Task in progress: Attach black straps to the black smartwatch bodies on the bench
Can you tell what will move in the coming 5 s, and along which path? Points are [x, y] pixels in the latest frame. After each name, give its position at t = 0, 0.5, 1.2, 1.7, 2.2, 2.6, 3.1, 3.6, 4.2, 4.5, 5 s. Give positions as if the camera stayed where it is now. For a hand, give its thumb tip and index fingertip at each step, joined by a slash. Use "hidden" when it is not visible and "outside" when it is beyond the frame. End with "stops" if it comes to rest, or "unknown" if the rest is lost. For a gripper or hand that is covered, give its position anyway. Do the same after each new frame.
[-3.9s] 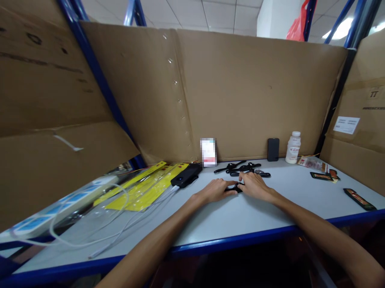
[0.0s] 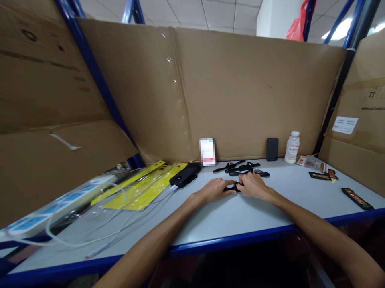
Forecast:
left hand: [235, 191]/[236, 183] [236, 191]/[235, 185] [236, 191]/[235, 184] [235, 192]/[237, 183] [235, 191]/[236, 185] [236, 191]/[234, 186] [235, 193]/[234, 184] [233, 186]/[234, 180] [223, 178]/[225, 173] [220, 177]/[221, 176] [218, 177]/[219, 173]
right hand: [239, 184]/[241, 184] [237, 186]/[239, 183] [236, 183]/[240, 184] [237, 187]/[244, 186] [243, 183]/[239, 185] [239, 186]/[237, 188] [238, 181]/[240, 179] [248, 172]/[245, 172] [248, 173]/[247, 176] [237, 188]/[238, 184] [240, 191]/[237, 184]

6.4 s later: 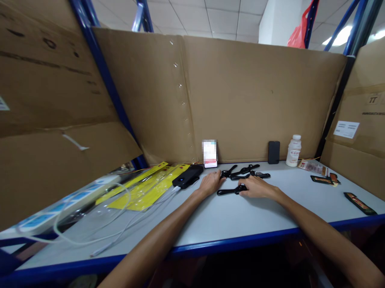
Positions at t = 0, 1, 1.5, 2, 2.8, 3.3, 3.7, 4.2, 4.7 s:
black smartwatch with strap: [226, 174] [237, 177] [236, 181] stops
left hand: [224, 178]/[220, 178] [232, 184]/[226, 189] [237, 194]/[230, 197] stops

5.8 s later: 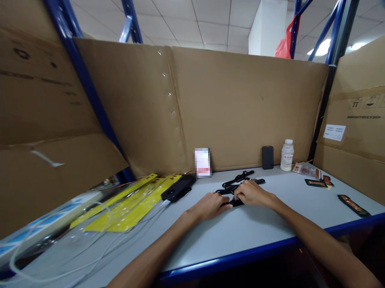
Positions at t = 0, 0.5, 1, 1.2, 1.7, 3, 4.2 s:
left hand: [231, 204]/[224, 208] [232, 204]/[224, 208] [232, 205]/[224, 208] [231, 205]/[226, 206] [231, 205]/[225, 207] [212, 185]/[205, 193] [213, 187]/[209, 189]
right hand: [242, 195]/[235, 201] [243, 194]/[233, 198] [239, 194]/[240, 196] [233, 198]/[236, 195] [235, 195]/[237, 196] [255, 181]/[250, 183] [254, 180]/[252, 181]

